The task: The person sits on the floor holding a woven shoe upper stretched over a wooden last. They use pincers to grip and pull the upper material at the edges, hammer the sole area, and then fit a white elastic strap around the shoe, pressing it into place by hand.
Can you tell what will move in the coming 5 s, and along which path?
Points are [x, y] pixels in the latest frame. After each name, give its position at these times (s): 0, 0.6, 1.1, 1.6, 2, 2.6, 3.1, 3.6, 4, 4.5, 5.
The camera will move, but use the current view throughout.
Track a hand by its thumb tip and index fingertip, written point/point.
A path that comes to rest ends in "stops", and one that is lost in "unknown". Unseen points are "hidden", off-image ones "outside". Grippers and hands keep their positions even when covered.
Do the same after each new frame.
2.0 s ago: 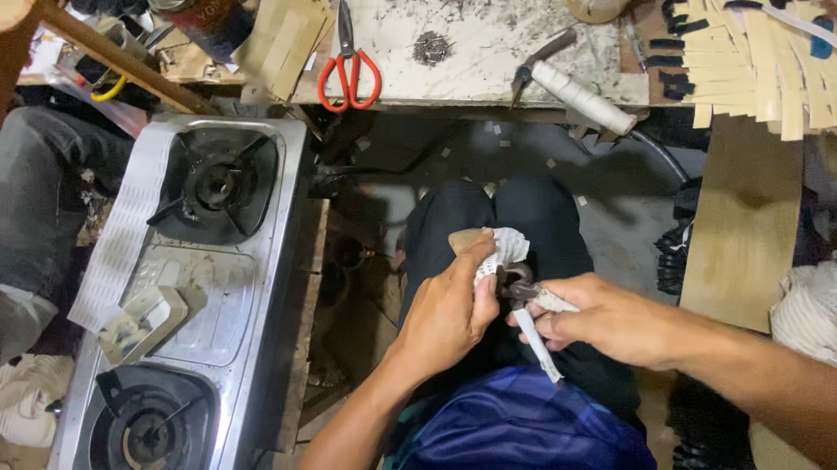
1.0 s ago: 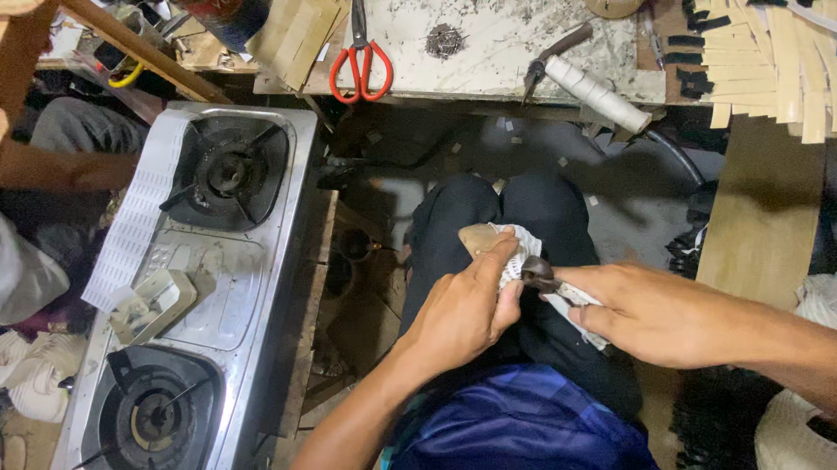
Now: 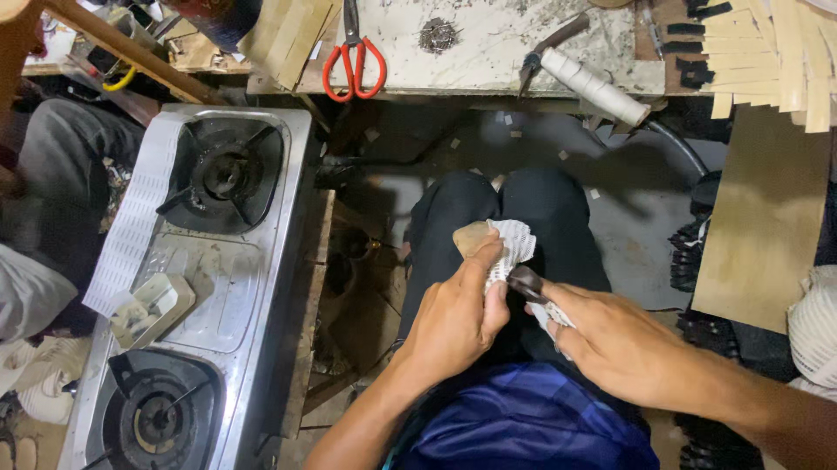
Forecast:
white woven shoe on wooden last: [500, 247] [495, 245] [492, 249] [492, 255] [491, 257] [483, 258] [462, 299] [505, 276] stops
pincers with white-wrapped handles: [540, 299] [513, 308] [511, 323] [503, 329] [513, 347] [532, 319] [510, 377] [506, 328] stops
hammer with white-wrapped handle: [577, 77] [577, 77] [577, 77] [577, 77] [577, 77] [577, 77] [577, 77] [568, 73] [701, 291] [561, 261] [601, 223]
left hand: [500, 288]/[493, 243] [482, 284]/[485, 242] [475, 293]/[476, 254] [478, 301]/[477, 262] [472, 314]/[477, 276] [452, 283]/[455, 261] [420, 265]/[436, 262] [520, 201]/[525, 203] [522, 203]/[527, 210] [518, 203]/[526, 209] [488, 176]/[526, 206]
right hand: [551, 327]/[531, 289] [515, 329]/[511, 282] [507, 342]/[503, 305] [502, 346]/[502, 300] [517, 354]/[495, 345] [514, 338]/[505, 329] [509, 405]/[514, 376] [574, 96]/[575, 64] [603, 285]/[614, 263] [562, 290]/[574, 281] [594, 258]/[595, 242]

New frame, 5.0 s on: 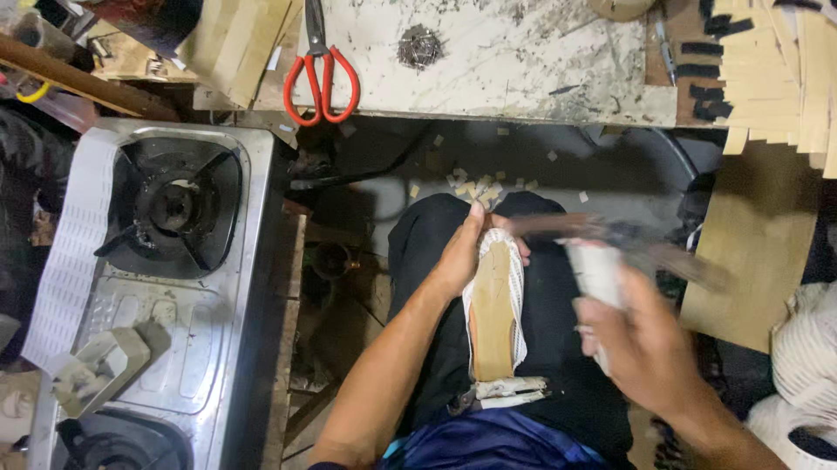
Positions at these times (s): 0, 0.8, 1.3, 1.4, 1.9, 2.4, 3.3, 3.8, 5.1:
white woven shoe on wooden last: [494, 307] [486, 293] [486, 293] [486, 293] [486, 293] [486, 293] [497, 303] [493, 327] [471, 334]
hammer with white-wrapped handle: [599, 272] [601, 190] [582, 248] [585, 251] [575, 258] [590, 270] [550, 279] [578, 219] [600, 125]
left hand: [475, 201]/[515, 231] [310, 269]/[298, 229] [250, 279]/[246, 226] [236, 296]/[234, 240] [196, 317]/[203, 255] outside [473, 202]/[529, 224] [485, 225]/[526, 242] [449, 245]/[486, 262]
right hand: [589, 306]/[589, 283] [587, 219]/[606, 180] [571, 272]/[583, 237] [572, 276]/[583, 244] [565, 281]/[578, 247] [573, 298]/[581, 255] [550, 320]/[559, 298] [570, 251]/[590, 203] unknown

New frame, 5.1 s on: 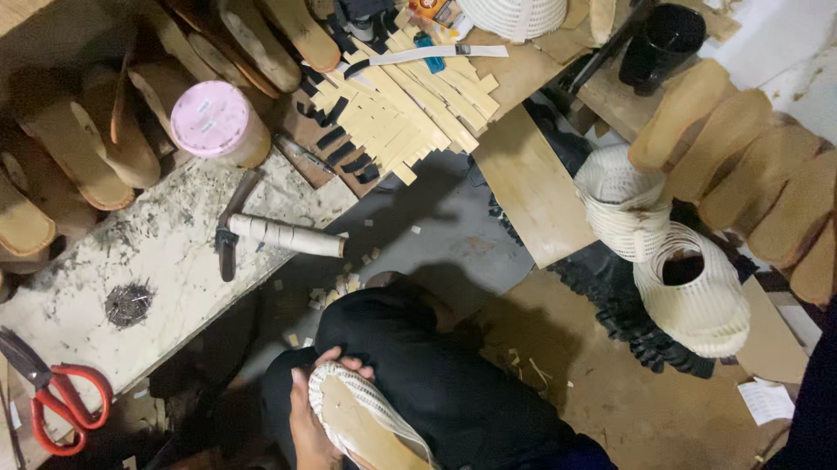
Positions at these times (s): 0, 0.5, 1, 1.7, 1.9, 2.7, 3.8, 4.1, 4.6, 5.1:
white woven shoe on wooden last: [366, 420] [365, 412] [364, 410] [339, 433] [254, 445] outside [376, 467] [371, 463] [381, 442] [369, 449]
pincers with white-wrapped handles: hidden hidden hidden outside outside [491, 451] stops
left hand: [293, 372]/[339, 351] [292, 371]/[339, 350] [297, 370]/[339, 349] [283, 409]/[280, 382] [171, 467]/[161, 423] [366, 469]/[314, 394] [356, 426]/[331, 368] [350, 424]/[327, 389] [353, 420]/[332, 410] [362, 412]/[316, 361]

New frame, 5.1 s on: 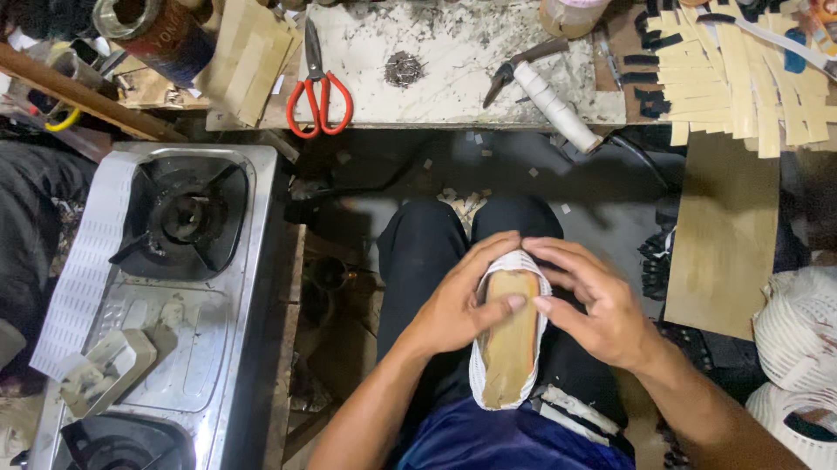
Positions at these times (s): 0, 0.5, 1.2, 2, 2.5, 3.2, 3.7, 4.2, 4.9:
white woven shoe on wooden last: [509, 333] [480, 304] [519, 345] [502, 330] [517, 336] [476, 316] [471, 309] [493, 325] [484, 317]
pincers with white-wrapped handles: [570, 411] [558, 399] [583, 362] [550, 331] [558, 302] [572, 267] [456, 102] [538, 297] [509, 294]
left hand: [514, 306]/[510, 243] [478, 275]/[468, 226] [524, 343]/[530, 285] [505, 305]/[505, 252] [522, 307]/[522, 253] [465, 276]/[464, 237] [465, 273]/[458, 229] [499, 291]/[494, 243] [486, 295]/[484, 242]
right hand: [544, 302]/[538, 260] [564, 418]/[561, 382] [587, 362]/[561, 368] [538, 339]/[528, 330] [583, 341]/[562, 297] [580, 284]/[586, 281] [466, 124]/[477, 117] [540, 312]/[544, 318] [505, 305]/[511, 305]

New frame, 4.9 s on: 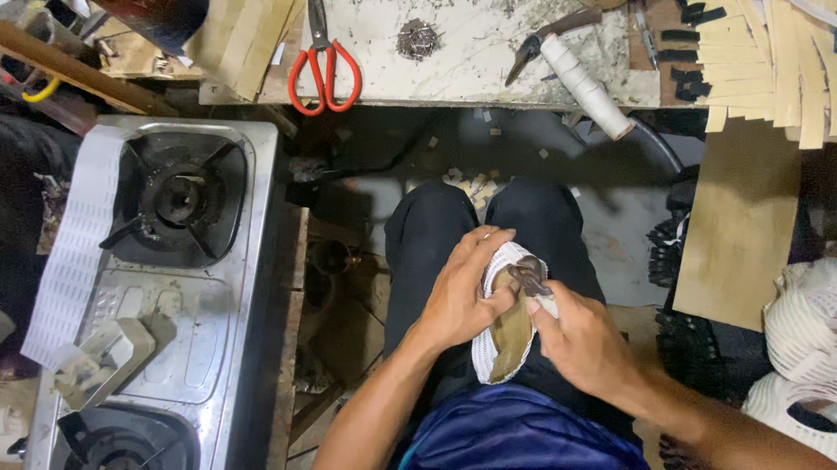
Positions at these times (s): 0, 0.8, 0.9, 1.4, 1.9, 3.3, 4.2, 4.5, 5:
white woven shoe on wooden last: [506, 313] [528, 370] [524, 361] [519, 323] [564, 414] [496, 321] [514, 305] [518, 284] [489, 224]
pincers with white-wrapped handles: [540, 294] [571, 421] [566, 412] [545, 365] outside [514, 303] [567, 323] [571, 333] [509, 291]
left hand: [509, 290]/[508, 233] [528, 406]/[523, 338] [522, 396]/[523, 334] [509, 348]/[510, 293] [537, 440]/[525, 344] [487, 274]/[484, 257] [504, 285]/[495, 238] [516, 322]/[496, 259] [443, 272]/[451, 231]
right hand: [529, 301]/[533, 299] [567, 433]/[568, 407] [562, 426]/[564, 402] [537, 382]/[547, 367] [601, 467]/[589, 432] [510, 316]/[518, 312] [556, 330]/[557, 343] [568, 344]/[555, 342] [511, 307]/[500, 293]

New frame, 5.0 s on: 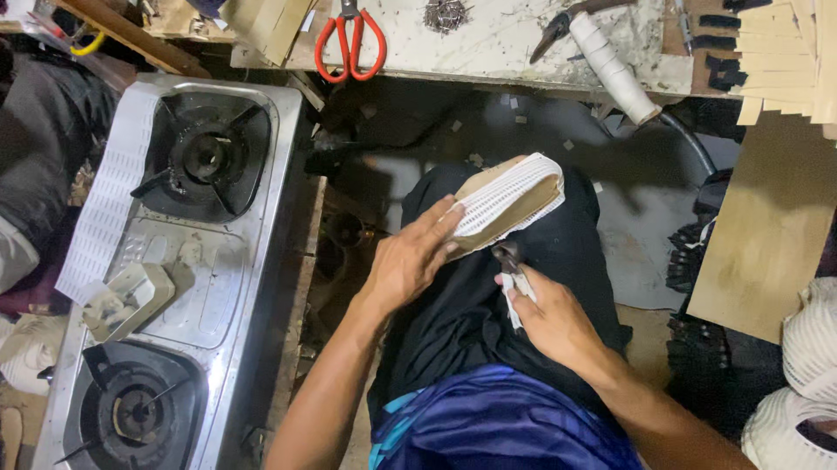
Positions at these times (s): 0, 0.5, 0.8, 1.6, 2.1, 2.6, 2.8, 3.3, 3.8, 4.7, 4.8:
white woven shoe on wooden last: [500, 206] [505, 201] [511, 201] [517, 201] [514, 202] [523, 203] [507, 202] [500, 200] [501, 198] [503, 215] [505, 215]
pincers with white-wrapped handles: [514, 277] [498, 255] [501, 252] [538, 229] [569, 217] [558, 233] [545, 232] [496, 240] [504, 254] [503, 314] [497, 316]
left hand: [449, 250]/[460, 209] [452, 259]/[477, 221] [465, 240]/[496, 206] [500, 232]/[526, 187] [507, 222]/[523, 183] [502, 225]/[525, 179] [468, 249]/[491, 184] [454, 248]/[464, 191] [458, 245]/[467, 186] [544, 173]/[546, 101] [549, 201]/[550, 129]
right hand: [514, 293]/[505, 278] [521, 283]/[506, 235] [523, 277]/[508, 230] [561, 256]/[552, 219] [575, 240]/[572, 210] [549, 240]/[563, 234] [542, 245]/[548, 234] [501, 258]/[513, 254] [490, 259]/[499, 253] [498, 325]/[509, 328] [493, 329]/[505, 330]

